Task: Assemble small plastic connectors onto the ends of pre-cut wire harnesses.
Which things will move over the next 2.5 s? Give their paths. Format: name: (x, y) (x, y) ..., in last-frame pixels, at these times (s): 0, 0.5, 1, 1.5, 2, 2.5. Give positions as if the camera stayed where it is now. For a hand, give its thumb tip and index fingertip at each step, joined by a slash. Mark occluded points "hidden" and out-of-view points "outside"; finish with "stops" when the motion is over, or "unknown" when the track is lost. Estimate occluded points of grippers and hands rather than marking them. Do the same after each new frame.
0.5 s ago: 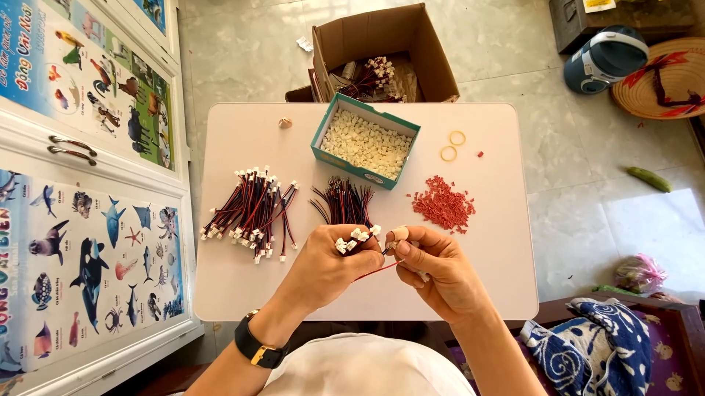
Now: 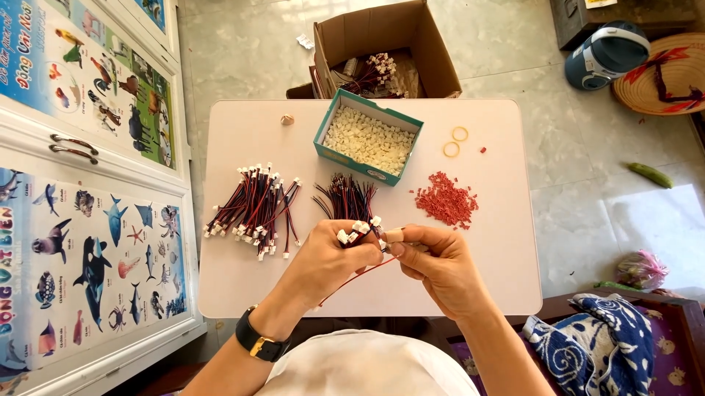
bunch of red and black wires with white connectors: (355, 234) (356, 248) (352, 232) (333, 214) (357, 226) (365, 218)
single red and black wire harness: (366, 271) (380, 244) (368, 254) (338, 261) hidden hidden
left hand: (382, 258)/(373, 264) (387, 257)/(382, 248) (382, 256)/(375, 258) (350, 208)/(358, 223) (376, 232)/(370, 240) (393, 229)/(388, 228)
right hand: (393, 247)/(389, 235) (398, 237)/(391, 230) (399, 241)/(393, 232) (396, 234)/(391, 237) (378, 226)/(379, 228) (402, 238)/(397, 240)

